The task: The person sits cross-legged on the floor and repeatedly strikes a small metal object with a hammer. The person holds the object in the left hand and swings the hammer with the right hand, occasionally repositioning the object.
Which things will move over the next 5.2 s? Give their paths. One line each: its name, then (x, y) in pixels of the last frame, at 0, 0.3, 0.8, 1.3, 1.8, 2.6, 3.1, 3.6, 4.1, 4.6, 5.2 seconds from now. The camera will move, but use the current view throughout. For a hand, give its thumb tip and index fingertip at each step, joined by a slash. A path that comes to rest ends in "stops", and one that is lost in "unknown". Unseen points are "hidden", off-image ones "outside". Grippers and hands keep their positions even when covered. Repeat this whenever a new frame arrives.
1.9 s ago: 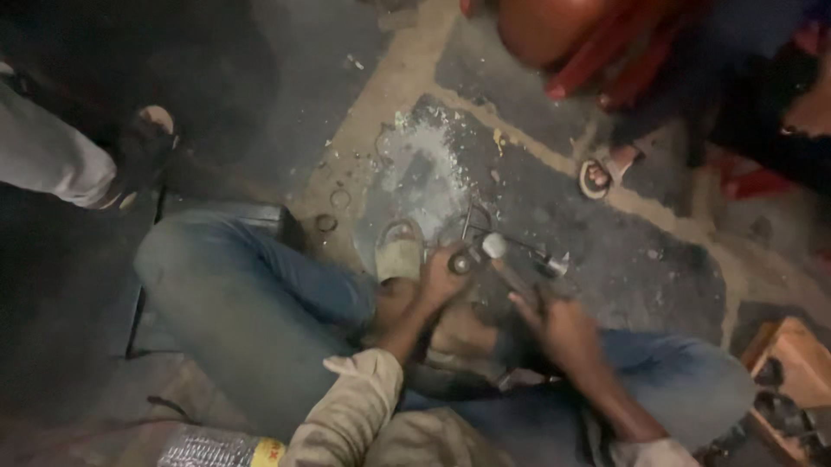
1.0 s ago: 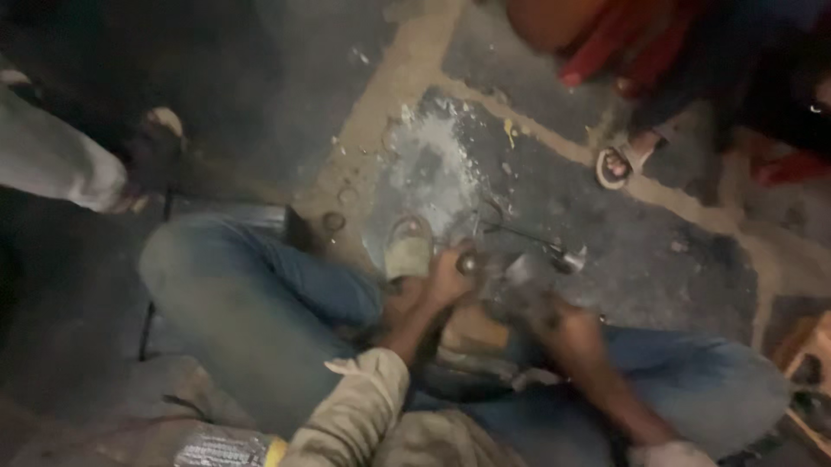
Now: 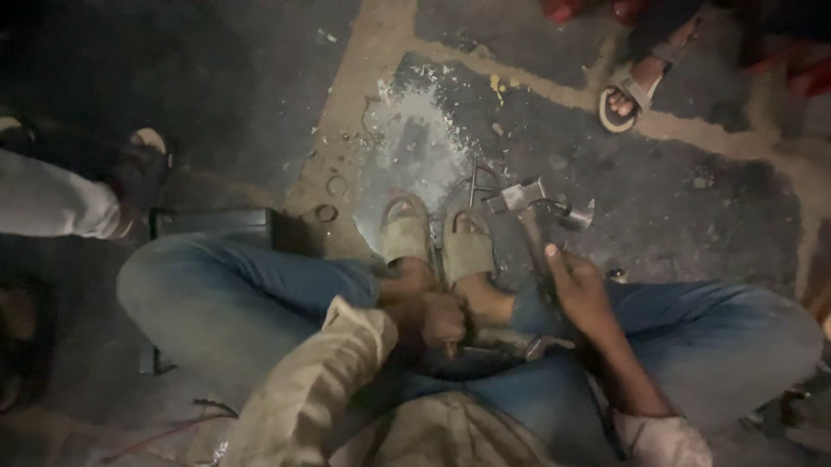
hammer with wooden handle: (528, 221) (527, 224) (509, 234) (506, 238) (496, 242) (485, 250) (486, 254) (499, 243) (498, 246) (495, 248) (505, 248)
long metal-capped screwdriver: (449, 340) (467, 306) (405, 235) (413, 298) (423, 287) (429, 290) (486, 251) (421, 276) (398, 245) (403, 242) (427, 225)
left hand: (445, 336)/(459, 329) (442, 321)/(460, 312) (427, 241)/(426, 225) (432, 313)/(415, 271) (427, 313)/(412, 303) (408, 294)/(417, 302) (430, 277)/(443, 288) (422, 293)/(420, 272) (417, 250)/(399, 221) (418, 251)/(397, 215) (454, 229)/(446, 228)
right hand: (554, 251)/(547, 265) (550, 253)/(546, 275) (532, 263)/(537, 283) (529, 267)/(531, 284) (522, 272)/(533, 296) (513, 277)/(517, 289) (512, 282)/(520, 299) (524, 274)/(527, 283) (524, 275)/(527, 288) (522, 276)/(525, 291) (530, 273)/(534, 292)

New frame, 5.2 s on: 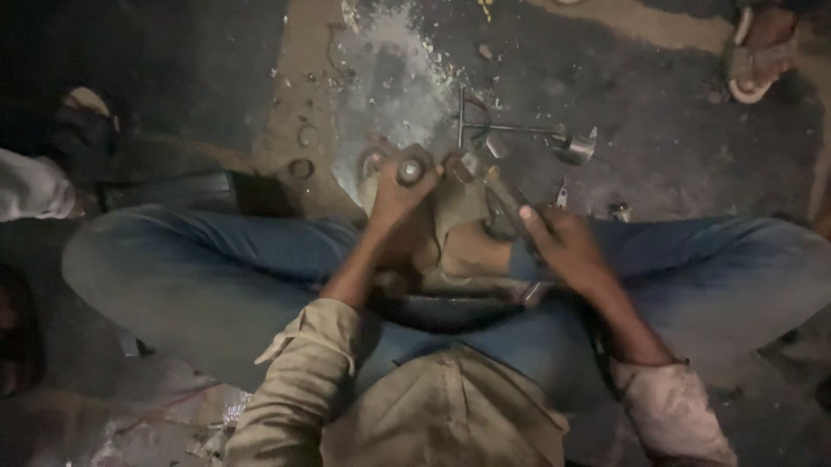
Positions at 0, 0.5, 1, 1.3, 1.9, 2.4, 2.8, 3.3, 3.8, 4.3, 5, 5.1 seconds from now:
hammer with wooden handle: (497, 188) (499, 185) (498, 185) (499, 185) (499, 185) (508, 189) (533, 148) (630, 126) (793, 283) (772, 311) (566, 184) (555, 188)
long metal-capped screwdriver: (410, 170) (417, 174) (412, 170) (415, 171) (417, 171) (432, 171) (444, 166) (441, 162) (428, 162) (428, 165) (435, 164) (439, 168)
left hand: (441, 172)/(432, 171) (444, 174)/(436, 175) (440, 168)/(431, 168) (444, 167)/(432, 168) (447, 168)/(436, 170) (451, 180)/(446, 159) (459, 174)/(455, 153) (456, 164)/(452, 154) (450, 162)/(442, 162) (450, 163)/(441, 164) (458, 170)/(454, 159) (458, 173)/(456, 159)
right hand: (526, 213)/(531, 232) (528, 211)/(531, 227) (527, 211)/(531, 230) (526, 210)/(532, 233) (529, 213)/(530, 228) (515, 228)/(535, 209) (546, 201)/(556, 187) (629, 189)/(643, 168) outside/(729, 275) (793, 316)/(725, 256) (576, 247)/(590, 227) (573, 251)/(590, 215)

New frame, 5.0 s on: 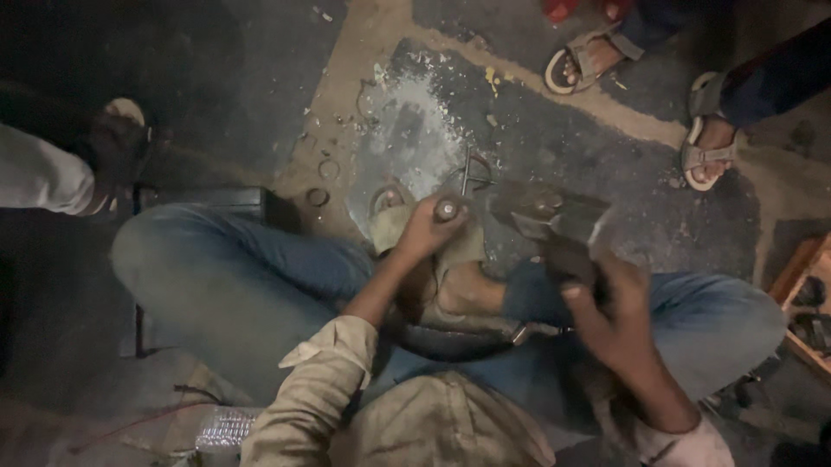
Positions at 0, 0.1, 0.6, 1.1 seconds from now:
hammer with wooden handle: (561, 233) (553, 235) (501, 226) (659, 282)
left hand: (466, 216)/(463, 207) (466, 218)/(465, 207) (464, 224)/(462, 202) (468, 237)/(469, 210)
right hand: (567, 285)/(578, 270) (565, 287)/(580, 260) (514, 262)/(532, 242) (558, 282)/(566, 261)

